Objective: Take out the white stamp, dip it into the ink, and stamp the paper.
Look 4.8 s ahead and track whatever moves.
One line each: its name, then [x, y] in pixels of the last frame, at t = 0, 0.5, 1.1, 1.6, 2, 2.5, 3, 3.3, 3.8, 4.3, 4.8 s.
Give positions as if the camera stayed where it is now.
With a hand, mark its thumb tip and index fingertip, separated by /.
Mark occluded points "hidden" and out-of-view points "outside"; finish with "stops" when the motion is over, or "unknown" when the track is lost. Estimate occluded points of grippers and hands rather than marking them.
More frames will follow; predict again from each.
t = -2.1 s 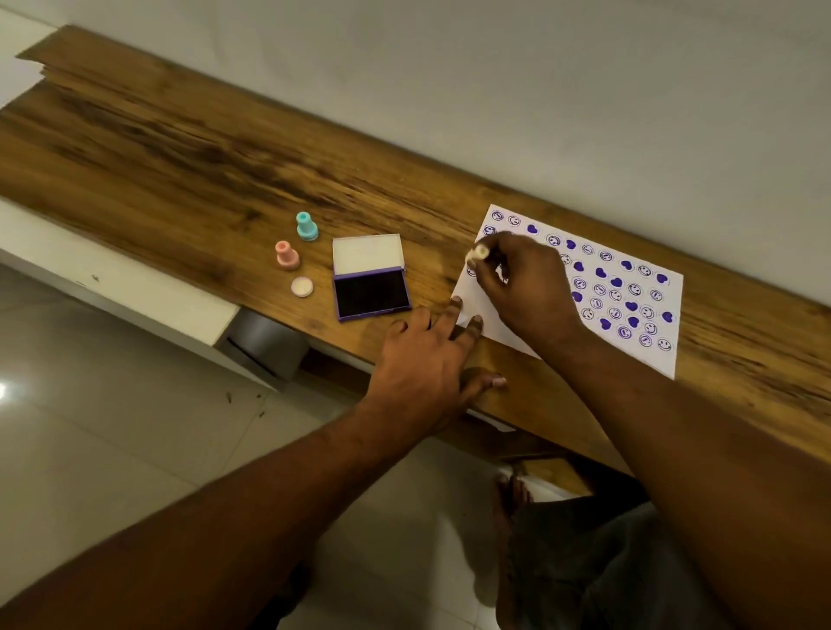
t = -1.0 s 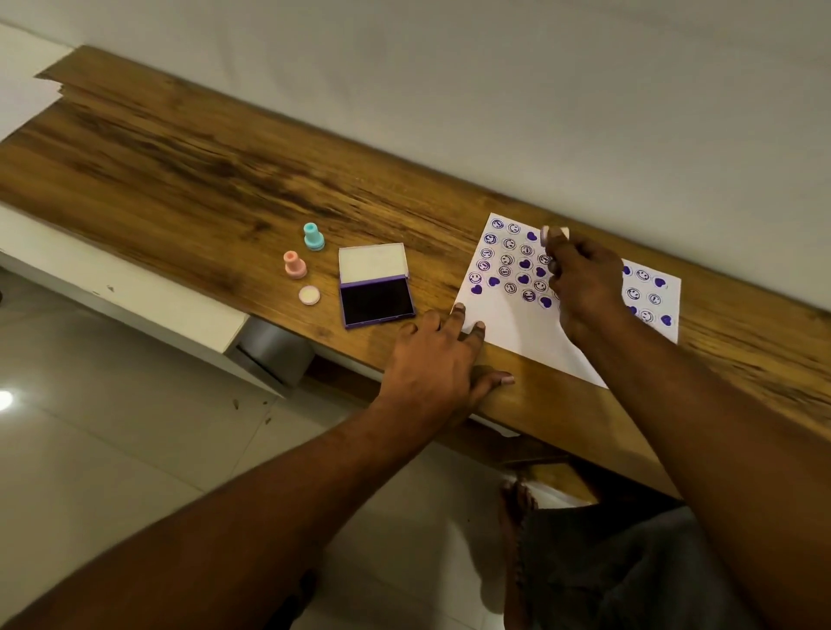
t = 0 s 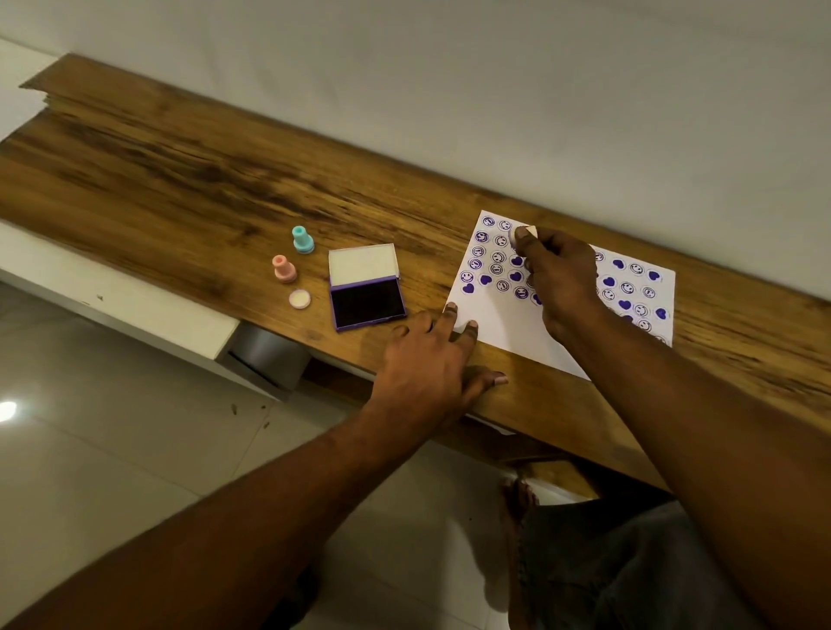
white stamp: [522, 235] [497, 223] [335, 243] [362, 296] [396, 243] [498, 282] [487, 288] [492, 254] [487, 284] [544, 228] [560, 229]
left hand: [503, 369]/[471, 314] [451, 339]/[422, 298] [368, 320]/[335, 277] [367, 319]/[337, 277] [375, 321]/[335, 265] [501, 364]/[483, 311] [495, 364]/[476, 317] stops
right hand: [520, 227]/[517, 233] [492, 218]/[493, 221] [330, 244]/[336, 236] [359, 294]/[361, 283] [390, 242]/[398, 235] [495, 286]/[494, 278] [484, 290]/[483, 280] [491, 253]/[491, 246] [483, 280]/[485, 269] [540, 229]/[533, 236] [556, 227]/[550, 239]

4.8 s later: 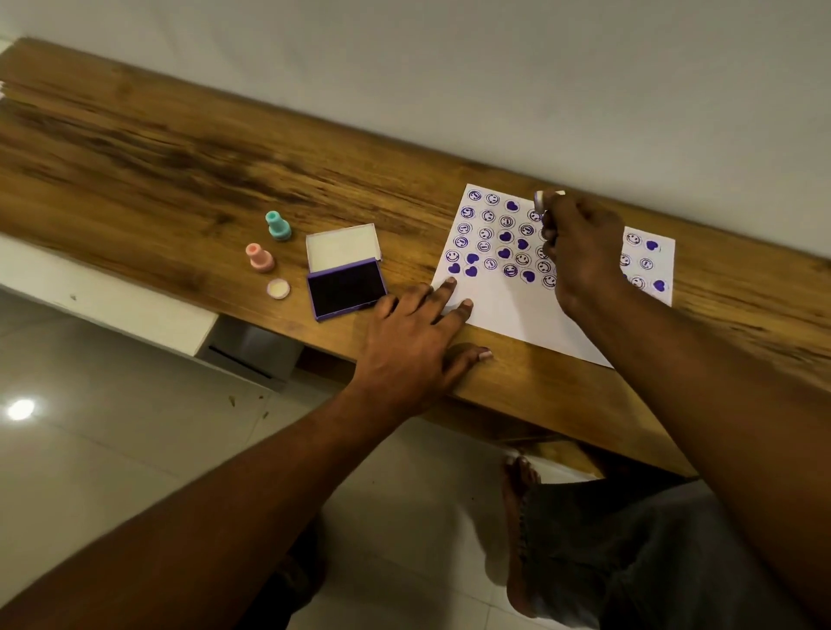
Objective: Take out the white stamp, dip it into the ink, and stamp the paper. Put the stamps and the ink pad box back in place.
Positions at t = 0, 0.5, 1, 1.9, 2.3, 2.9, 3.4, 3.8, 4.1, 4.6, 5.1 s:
white stamp: [547, 200] [527, 206] [501, 200] [282, 265] [276, 274] [279, 277] [277, 276] [273, 280] stops
left hand: [481, 346]/[459, 300] [482, 346]/[460, 299] [472, 334]/[452, 278] [281, 290]/[258, 269] [271, 289]/[258, 269] [276, 291]/[263, 274] [276, 290]/[263, 275] [269, 282]/[245, 260] [328, 317]/[301, 318] [334, 318]/[304, 296] [334, 312]/[303, 291]
right hand: [543, 198]/[537, 212] [527, 202]/[517, 217] [498, 193]/[496, 202] [265, 268]/[265, 255] [261, 276]/[257, 258] [264, 281]/[261, 261] [258, 274]/[249, 241] [327, 239]/[337, 204] [341, 248]/[342, 221] [337, 227]/[337, 224] [346, 270]/[337, 258]

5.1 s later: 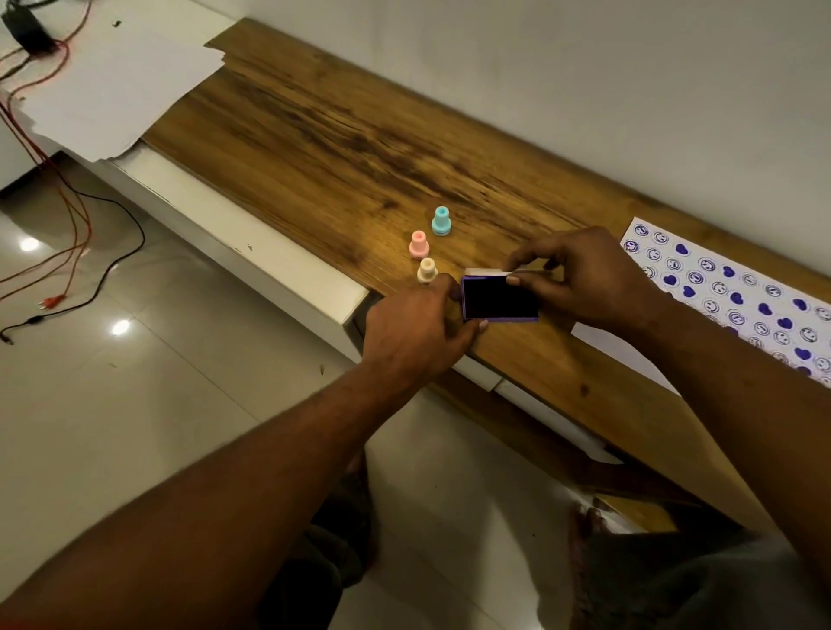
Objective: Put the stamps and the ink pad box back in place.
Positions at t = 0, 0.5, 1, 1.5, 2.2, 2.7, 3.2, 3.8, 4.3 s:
blue stamp: [440, 221] [440, 221] [440, 221] [440, 221] [440, 221] [440, 221] [440, 221] [447, 209] [519, 163]
purple ink pad box with white lid: [500, 295] [510, 292] [509, 301] [508, 292] [527, 254] [555, 186] stops
left hand: [486, 316]/[454, 288] [487, 316]/[457, 285] [487, 319]/[458, 283] [495, 306]/[467, 288] [477, 301]/[466, 294] [487, 287]/[473, 282] [472, 246]/[454, 232] [374, 199]/[374, 198] [396, 206]/[387, 188]
right hand: [515, 279]/[505, 265] [514, 311]/[503, 280] [515, 328]/[496, 283] [513, 313]/[498, 279] [485, 283]/[533, 230] [524, 225]/[561, 164] [526, 225]/[563, 165] [438, 217]/[441, 198] [505, 171]/[527, 150]

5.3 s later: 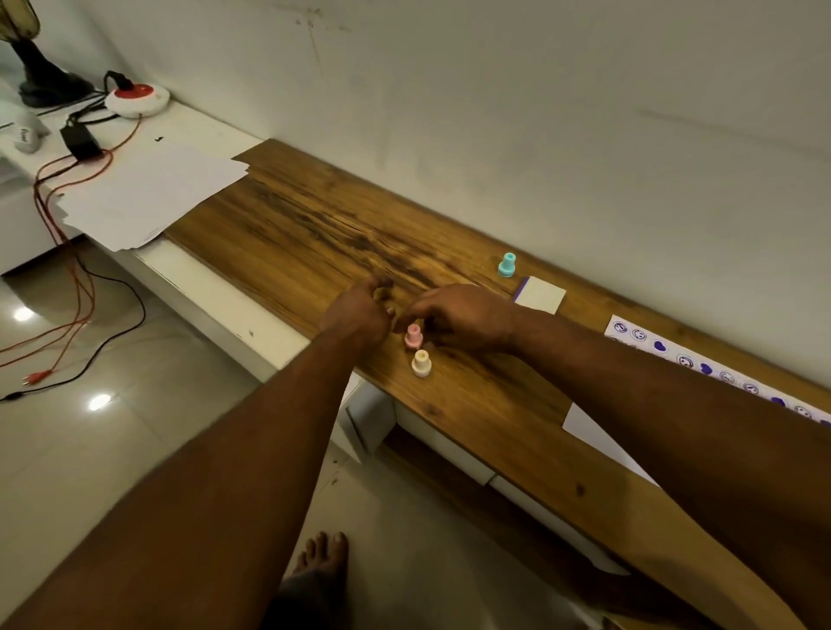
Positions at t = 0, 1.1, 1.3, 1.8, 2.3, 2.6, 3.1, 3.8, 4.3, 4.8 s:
white stamp: [422, 364] [422, 364] [422, 364] [486, 296] stops
pink stamp: [414, 336] [500, 279] stops
left hand: [394, 304]/[388, 276] [394, 305]/[390, 277] [395, 305]/[390, 276] [395, 305]/[390, 276] [395, 304]/[392, 277] [394, 304]/[392, 276] [532, 340]/[527, 308] [587, 442]/[569, 392] [594, 447]/[569, 394] [649, 448]/[599, 403]
right hand: [426, 336]/[396, 324] [449, 325]/[457, 304] [412, 378]/[408, 334] [473, 295]/[488, 281] [504, 318]/[545, 268] [500, 315]/[540, 267] [702, 440]/[737, 385] [770, 513]/[778, 457] [766, 510]/[775, 457] [726, 467]/[727, 436]

